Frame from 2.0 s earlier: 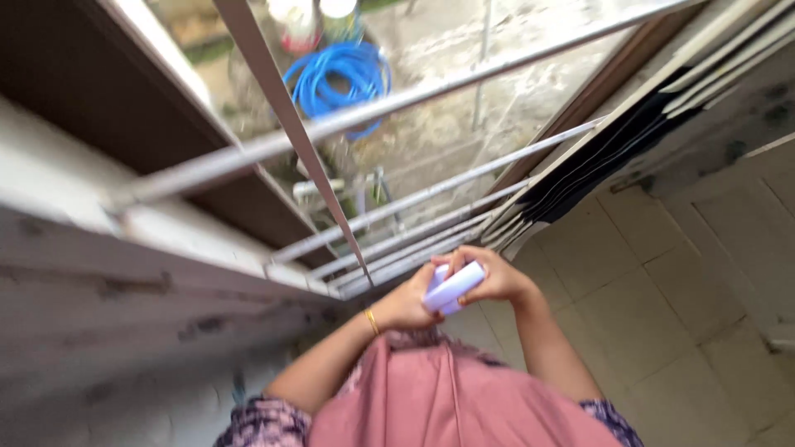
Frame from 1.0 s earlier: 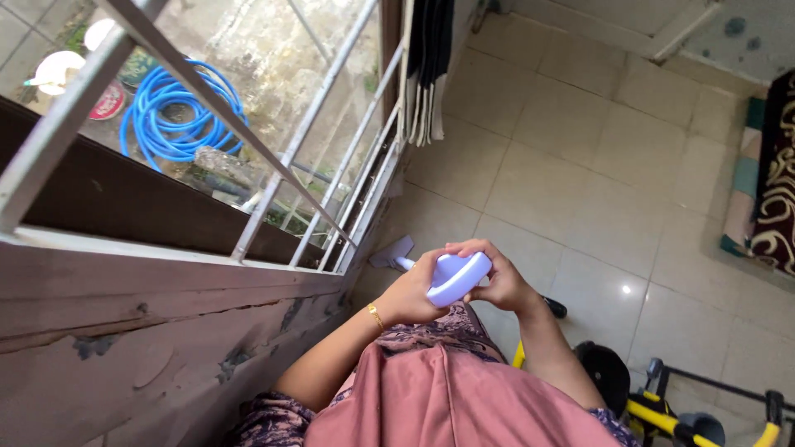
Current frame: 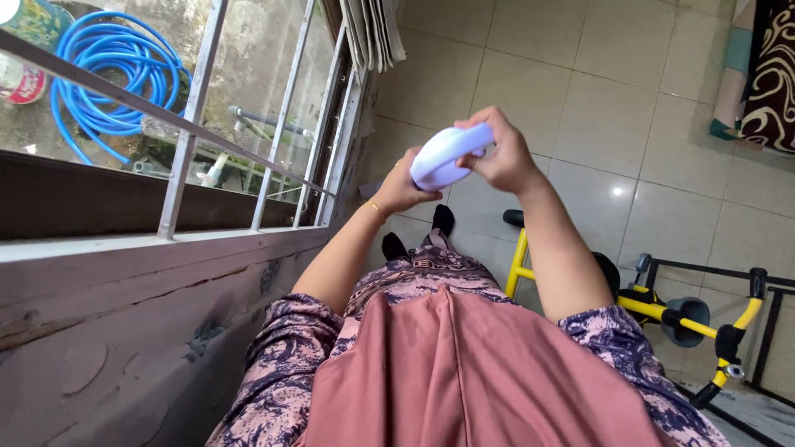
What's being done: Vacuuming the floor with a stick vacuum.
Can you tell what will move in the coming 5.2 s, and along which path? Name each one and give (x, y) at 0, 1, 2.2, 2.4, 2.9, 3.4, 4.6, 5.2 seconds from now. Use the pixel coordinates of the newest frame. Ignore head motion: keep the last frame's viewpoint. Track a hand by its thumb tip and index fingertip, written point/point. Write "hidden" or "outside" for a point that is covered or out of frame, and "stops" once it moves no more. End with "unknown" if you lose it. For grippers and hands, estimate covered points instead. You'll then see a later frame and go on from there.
white stick vacuum cleaner: (437, 161) (442, 163) (432, 211) (429, 209) (423, 198) (423, 192) (428, 179) (428, 174)
left hand: (440, 199)/(427, 150) (438, 194)/(437, 152) (433, 223)/(442, 181) (431, 213)/(437, 180) (424, 224)/(416, 186) (413, 218)/(415, 189) (410, 245)/(428, 207) (406, 244)/(419, 209)
right hand: (455, 161)/(467, 130) (461, 130)/(482, 134) (442, 255)/(451, 228) (426, 259)/(436, 234) (411, 257)/(425, 235) (409, 263)/(424, 247) (413, 249)/(418, 238) (417, 247)/(424, 240)

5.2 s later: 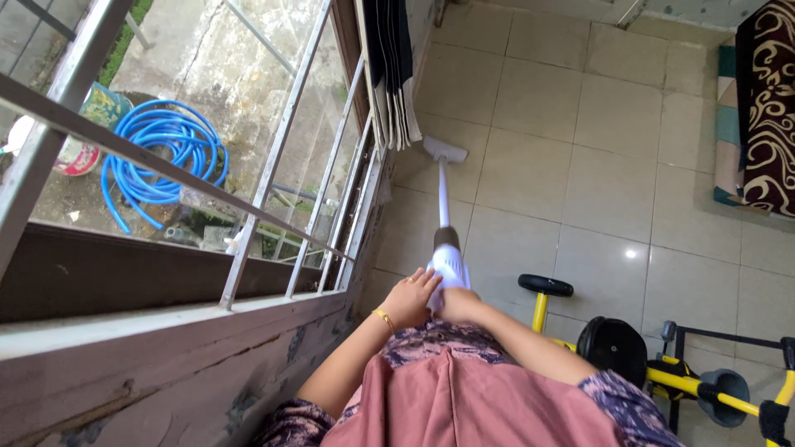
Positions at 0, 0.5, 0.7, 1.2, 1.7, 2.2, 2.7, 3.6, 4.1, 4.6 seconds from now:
white stick vacuum cleaner: (446, 243) (456, 216) (458, 206) (451, 225) (454, 211) (459, 217) (495, 160) (581, 179) (618, 148) (640, 156)
left hand: (426, 312)/(438, 277) (427, 306)/(436, 272) (426, 304)/(436, 271) (430, 291)/(438, 257) (433, 293)/(439, 262) (439, 283)/(443, 255) (454, 268)/(454, 241) (517, 233)/(528, 216) (537, 164)/(548, 152) (559, 163)/(575, 158)
right hand: (436, 315)/(443, 308) (442, 276)/(452, 264) (444, 263)/(453, 248) (438, 293)/(442, 281) (446, 273)/(449, 262) (450, 286)/(454, 274) (484, 215)/(489, 207) (550, 229)/(558, 226) (577, 185)/(585, 186) (583, 174)/(592, 183)

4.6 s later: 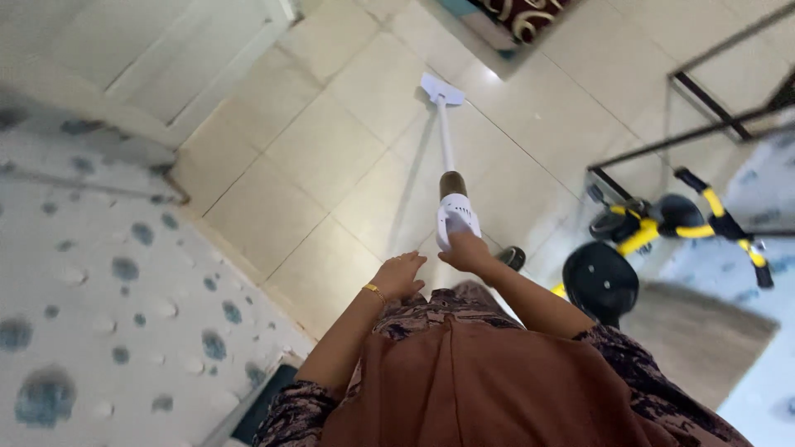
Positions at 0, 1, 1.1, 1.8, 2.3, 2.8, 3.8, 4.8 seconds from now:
white stick vacuum cleaner: (453, 191) (564, 120) (577, 112) (615, 43) outside outside outside outside
left hand: (421, 284)/(423, 258) (517, 185)/(525, 165) (532, 178)/(538, 158) (564, 102)/(580, 80) (575, 29)/(603, 15) (598, 14)/(609, 7) outside outside
right hand: (441, 257)/(452, 246) (522, 173)/(534, 174) (537, 163)/(546, 165) (576, 88)/(580, 98) (584, 33)/(588, 38) (602, 13)/(610, 20) outside outside

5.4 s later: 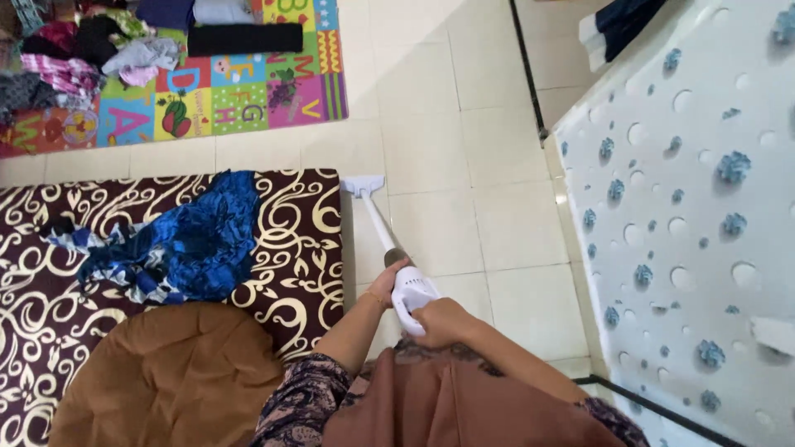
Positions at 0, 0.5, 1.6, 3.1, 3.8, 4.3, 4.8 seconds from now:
white stick vacuum cleaner: (400, 266) (396, 206) (339, 20) outside outside outside outside
left hand: (408, 259)/(416, 268) (409, 208)/(413, 213) (343, 30)/(356, 36) outside outside outside outside
right hand: (414, 338)/(419, 324) (414, 265)/(415, 251) (351, 45)/(358, 40) outside outside outside outside

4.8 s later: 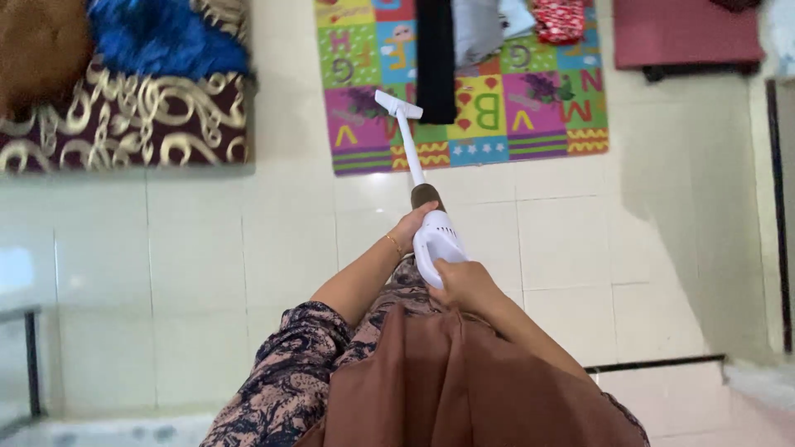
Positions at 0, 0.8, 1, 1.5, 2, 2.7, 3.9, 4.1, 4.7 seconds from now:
white stick vacuum cleaner: (427, 205) (354, 332) (357, 359) (351, 414) outside outside outside outside outside
left hand: (438, 200)/(443, 212) (373, 321)/(382, 315) (374, 347)/(387, 338) (388, 420)/(360, 412) outside outside outside outside outside
right hand: (432, 289)/(442, 274) (396, 401)/(398, 379) (409, 423)/(411, 399) outside/(393, 434) outside outside outside outside outside

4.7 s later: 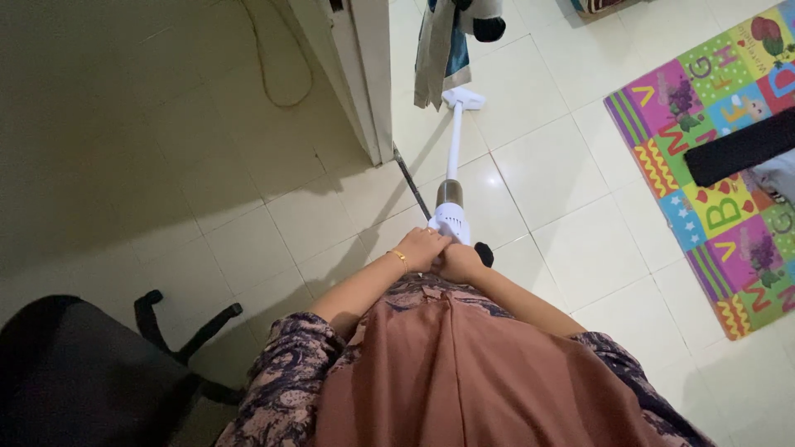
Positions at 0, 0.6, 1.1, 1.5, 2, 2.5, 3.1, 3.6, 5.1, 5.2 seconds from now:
white stick vacuum cleaner: (450, 199) (455, 188) (454, 194) (457, 190) (456, 195) (454, 190) (455, 185) (449, 207) (457, 179) (457, 186)
left hand: (434, 261)/(443, 243) (442, 246)/(459, 221) (442, 254)/(456, 236) (442, 250)/(456, 234) (446, 256)/(454, 242) (442, 250)/(450, 237) (442, 244)/(450, 229) (437, 270)/(446, 254) (449, 229)/(457, 215) (449, 235)/(459, 221)
right hand: (431, 266)/(443, 263) (434, 252)/(443, 244) (435, 261)/(438, 253) (437, 255)/(442, 250) (438, 261)/(441, 256) (435, 257)/(440, 253) (435, 246)/(441, 243) (431, 276)/(432, 259) (437, 240)/(443, 237) (434, 251)/(439, 238)

